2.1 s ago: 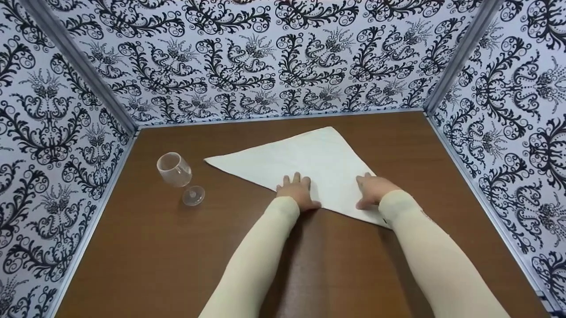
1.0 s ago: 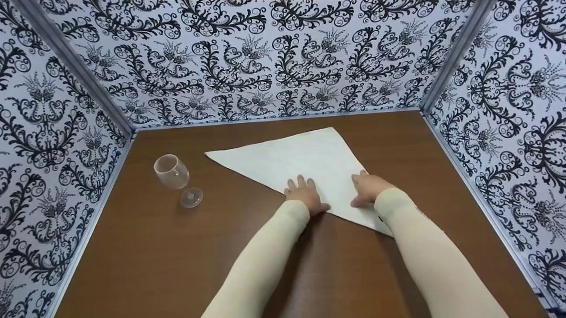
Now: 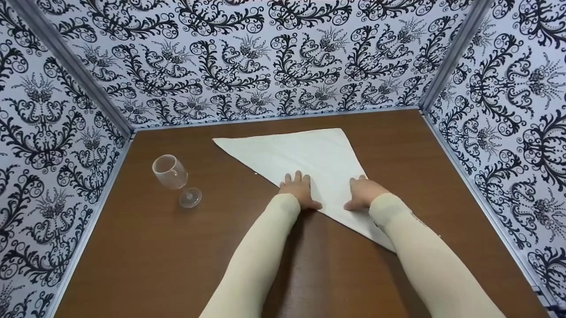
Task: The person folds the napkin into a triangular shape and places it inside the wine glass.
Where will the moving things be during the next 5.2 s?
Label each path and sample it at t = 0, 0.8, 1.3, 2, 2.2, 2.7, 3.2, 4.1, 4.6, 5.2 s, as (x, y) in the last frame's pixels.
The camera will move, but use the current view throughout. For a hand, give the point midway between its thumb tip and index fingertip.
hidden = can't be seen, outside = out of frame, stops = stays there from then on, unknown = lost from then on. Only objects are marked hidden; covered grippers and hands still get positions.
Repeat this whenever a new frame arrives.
left hand: (316, 192) (314, 192) (323, 196) stops

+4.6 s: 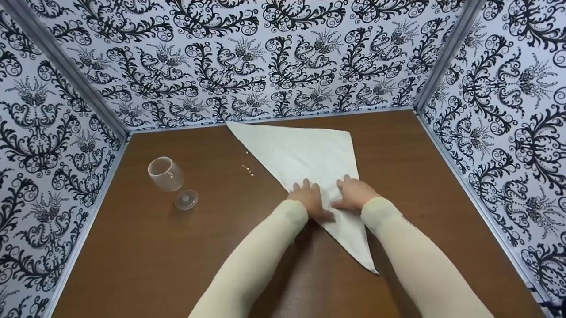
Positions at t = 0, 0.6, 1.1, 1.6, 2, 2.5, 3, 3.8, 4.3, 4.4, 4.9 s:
left hand: (324, 201) (320, 203) (316, 203) (311, 203) (322, 203) (318, 202) (315, 203) (311, 203) (314, 200) (313, 202) (311, 204)

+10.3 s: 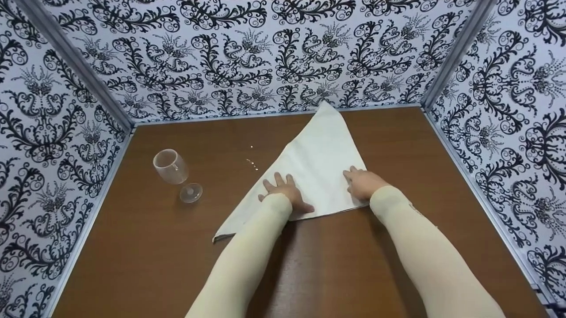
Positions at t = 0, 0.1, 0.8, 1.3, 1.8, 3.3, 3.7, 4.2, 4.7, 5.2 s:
right hand: (348, 182) (348, 183) (351, 194) (347, 179) (346, 186) (339, 185) stops

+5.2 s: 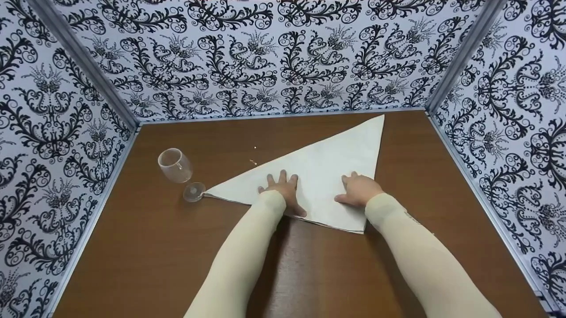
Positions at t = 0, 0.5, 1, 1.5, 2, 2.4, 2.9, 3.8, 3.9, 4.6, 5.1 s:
white cloth napkin: (319, 178) (319, 177) (317, 176) (316, 175) (312, 175) (307, 174) (304, 174) stops

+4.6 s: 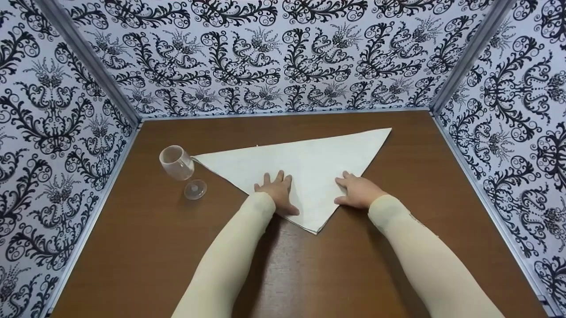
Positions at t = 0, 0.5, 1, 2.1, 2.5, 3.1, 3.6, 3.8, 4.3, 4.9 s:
right hand: (337, 192) (337, 192) (337, 193) (326, 219) (322, 229) (319, 232) (317, 229) (315, 228) (316, 226) (320, 224)

